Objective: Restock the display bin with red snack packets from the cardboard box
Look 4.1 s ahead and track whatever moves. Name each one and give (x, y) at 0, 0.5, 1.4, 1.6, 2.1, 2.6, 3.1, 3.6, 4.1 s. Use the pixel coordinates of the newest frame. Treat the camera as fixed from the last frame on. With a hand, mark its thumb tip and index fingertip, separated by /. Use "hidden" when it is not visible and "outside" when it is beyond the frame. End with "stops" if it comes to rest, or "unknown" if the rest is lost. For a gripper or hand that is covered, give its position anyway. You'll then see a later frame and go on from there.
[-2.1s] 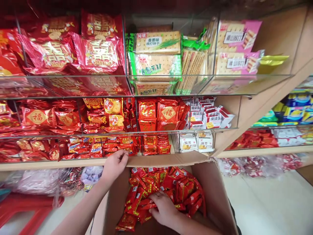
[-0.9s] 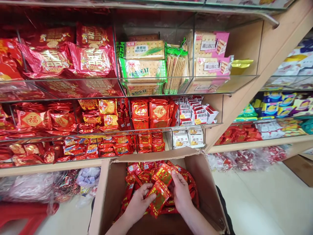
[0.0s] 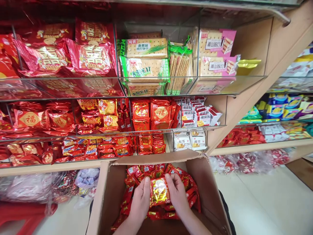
left hand: (151, 178)/(154, 186) (146, 181)/(144, 178) (121, 152)/(124, 152) stops
right hand: (167, 176)/(169, 185) (162, 186)/(162, 181) (146, 147)/(144, 145) (146, 148)/(143, 147) (145, 146)/(143, 146) (144, 139)/(142, 139) (145, 141)/(142, 138) (149, 139)/(141, 137) (148, 145)/(145, 139)

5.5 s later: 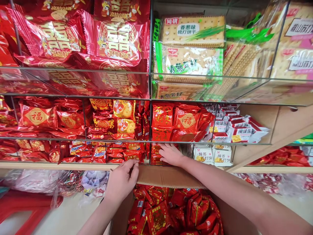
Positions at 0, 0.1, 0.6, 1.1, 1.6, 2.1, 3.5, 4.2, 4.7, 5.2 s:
small stack of red snack packets: hidden hidden hidden hidden (160, 219) (182, 219) (189, 220) hidden hidden hidden
left hand: (137, 165)/(138, 165) (137, 165)/(138, 164) (136, 165)/(138, 165) (136, 165)/(138, 164) (136, 165)/(137, 166) (170, 213)/(170, 190) (183, 226)/(173, 199) (142, 174)/(138, 179) stops
right hand: (162, 159)/(161, 154) (161, 158)/(161, 153) (160, 159)/(161, 154) outside/(166, 227) outside/(158, 210) (190, 204)/(170, 214) (197, 229)/(190, 207) (171, 157)/(162, 154) (160, 157)/(158, 157) (158, 156)/(156, 157)

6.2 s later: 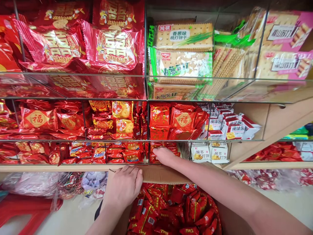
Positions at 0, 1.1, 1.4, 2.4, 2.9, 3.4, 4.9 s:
red and gold snack packet: hidden hidden hidden (187, 219) (186, 213) (202, 199) hidden
left hand: (140, 172)/(139, 176) (140, 173)/(138, 177) (141, 173)/(138, 178) (189, 216)/(183, 212) (176, 200)/(175, 200) (171, 211)/(170, 196) (141, 170)/(140, 172)
right hand: (157, 157)/(156, 155) (172, 217)/(166, 218) (194, 207)/(183, 194) (194, 197)/(193, 205) (197, 193)/(196, 208) (205, 214)/(199, 202) (162, 149)/(161, 144)

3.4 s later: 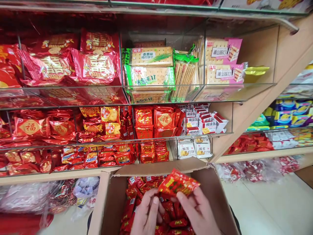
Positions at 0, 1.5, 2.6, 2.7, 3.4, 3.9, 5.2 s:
left hand: (153, 198)/(154, 188) (129, 168)/(129, 171) (146, 162)/(149, 164) (149, 162)/(152, 164) (147, 154)/(151, 149) (147, 154)/(147, 152) (177, 209)/(173, 189)
right hand: (179, 195)/(177, 189) (151, 149)/(150, 145) (168, 172)/(164, 171) (167, 172)/(163, 171) (167, 175)/(164, 170) (167, 175)/(165, 171) (189, 199)/(190, 199)

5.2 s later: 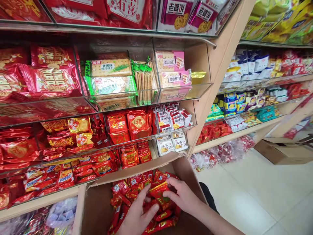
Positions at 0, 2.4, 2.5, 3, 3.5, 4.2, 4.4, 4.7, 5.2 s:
red and gold snack packet: hidden hidden hidden hidden (162, 187) (149, 207) (154, 189) (168, 166) (175, 164)
left hand: (155, 204)/(153, 187) (106, 173)/(107, 177) (106, 173)/(107, 177) (106, 173)/(106, 174) (105, 172)/(105, 173) (141, 203)/(144, 188) (132, 199)/(136, 186) (111, 172)/(110, 171) unknown
right hand: (165, 191)/(167, 192) (141, 146)/(141, 146) (141, 151)/(142, 152) (178, 192)/(172, 185) (166, 190)/(165, 187) (150, 208)/(151, 202) (156, 185)/(156, 185) (170, 170)/(171, 164) (174, 167)/(180, 164)

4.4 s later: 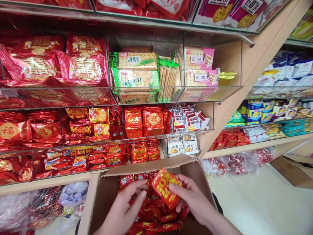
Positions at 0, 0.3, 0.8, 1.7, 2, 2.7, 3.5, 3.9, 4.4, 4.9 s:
red and gold snack packet: (167, 187) (183, 166) (190, 165) hidden hidden hidden hidden hidden hidden hidden
red and gold snack packet: hidden hidden hidden hidden hidden hidden hidden (157, 192) (150, 198) (156, 203)
left hand: (145, 193)/(148, 181) (123, 163)/(121, 162) unknown
right hand: (170, 184)/(169, 183) (185, 171)/(186, 165) (189, 168)/(195, 166) unknown

